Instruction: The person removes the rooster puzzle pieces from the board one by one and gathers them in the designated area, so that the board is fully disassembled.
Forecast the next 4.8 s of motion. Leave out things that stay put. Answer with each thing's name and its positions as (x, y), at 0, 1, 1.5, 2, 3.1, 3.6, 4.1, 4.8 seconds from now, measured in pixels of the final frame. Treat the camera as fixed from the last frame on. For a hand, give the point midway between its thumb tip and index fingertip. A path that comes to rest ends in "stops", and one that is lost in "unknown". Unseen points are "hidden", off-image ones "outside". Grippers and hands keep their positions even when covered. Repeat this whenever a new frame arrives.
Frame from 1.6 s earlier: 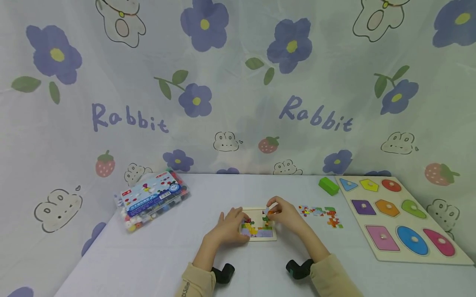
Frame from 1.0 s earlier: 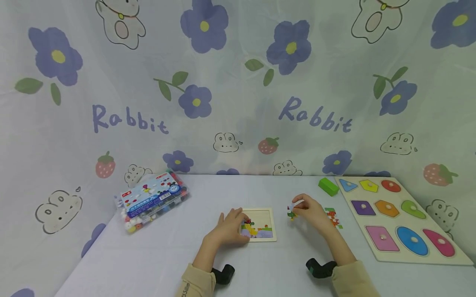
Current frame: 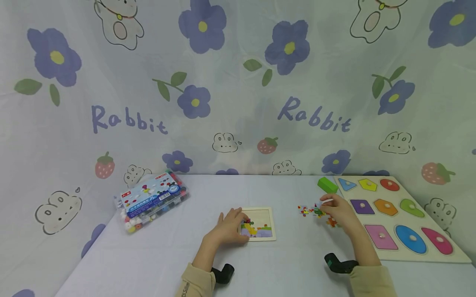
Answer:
multicolored center puzzle piece: (319, 213) (322, 223) stops
right hand: (318, 205) (320, 220) (320, 219) (313, 206) (291, 205) (278, 209) (265, 213) (246, 224)

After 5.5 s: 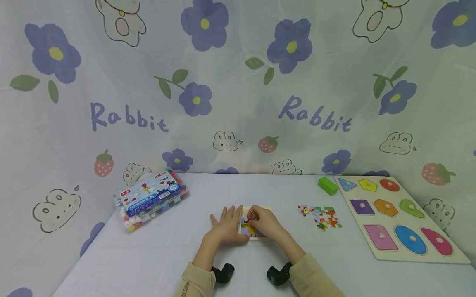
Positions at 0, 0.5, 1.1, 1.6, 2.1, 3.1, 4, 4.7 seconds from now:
purple and green edge puzzle piece: (246, 221) (253, 217) (275, 216) (289, 217) (300, 213) (307, 221) hidden (308, 222)
right hand: (245, 222) (252, 216) (274, 216) (289, 215) (301, 210) (308, 218) (279, 220) (263, 234)

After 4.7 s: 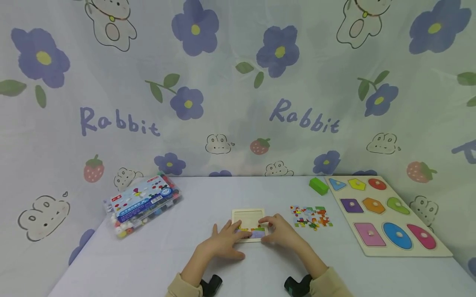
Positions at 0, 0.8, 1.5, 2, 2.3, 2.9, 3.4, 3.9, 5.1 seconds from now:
lavender and green corner puzzle piece: (259, 233) (260, 232) (273, 223) (291, 221) (300, 220) (319, 218) (326, 225) (330, 233) (331, 234)
right hand: (256, 235) (256, 235) (271, 221) (290, 219) (300, 218) (317, 217) (327, 224) (330, 232) (330, 227)

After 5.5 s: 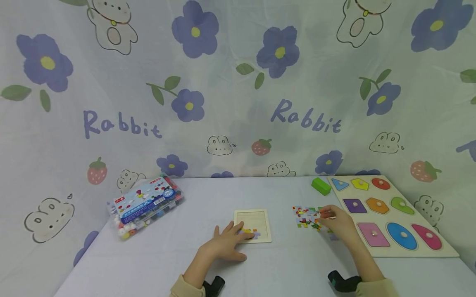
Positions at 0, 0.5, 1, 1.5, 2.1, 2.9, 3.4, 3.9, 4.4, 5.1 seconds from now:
yellow and lavender edge puzzle piece: (254, 235) (254, 235) (254, 235) (254, 235) (254, 235) (254, 235) (250, 234) (266, 223) (282, 221) (301, 220)
right hand: (318, 218) (302, 218) (286, 221) (271, 226) (260, 230) (250, 240) (250, 235) (266, 224) (282, 223) (303, 222)

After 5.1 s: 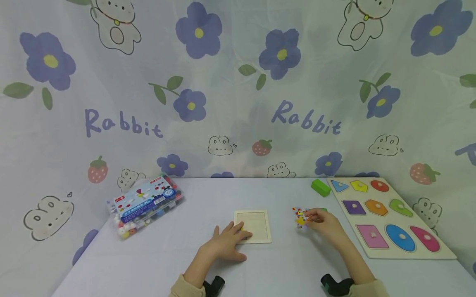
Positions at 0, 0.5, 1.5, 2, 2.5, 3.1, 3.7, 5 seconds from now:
yellow and lavender edge puzzle piece: (301, 220) (313, 223) (317, 236) stops
right hand: (303, 222) (313, 222) (319, 233) (312, 221) (304, 219) (281, 219) (258, 226) (238, 239)

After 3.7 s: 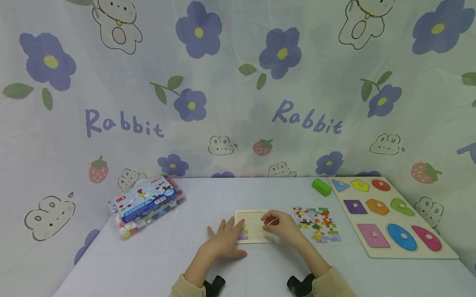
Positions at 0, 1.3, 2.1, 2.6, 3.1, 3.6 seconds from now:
lavender and yellow corner puzzle piece: (242, 235) (242, 235) (247, 229) (266, 226) (283, 224) (303, 220)
right hand: (259, 226) (238, 239) (243, 226) (262, 223) (280, 222) (301, 217)

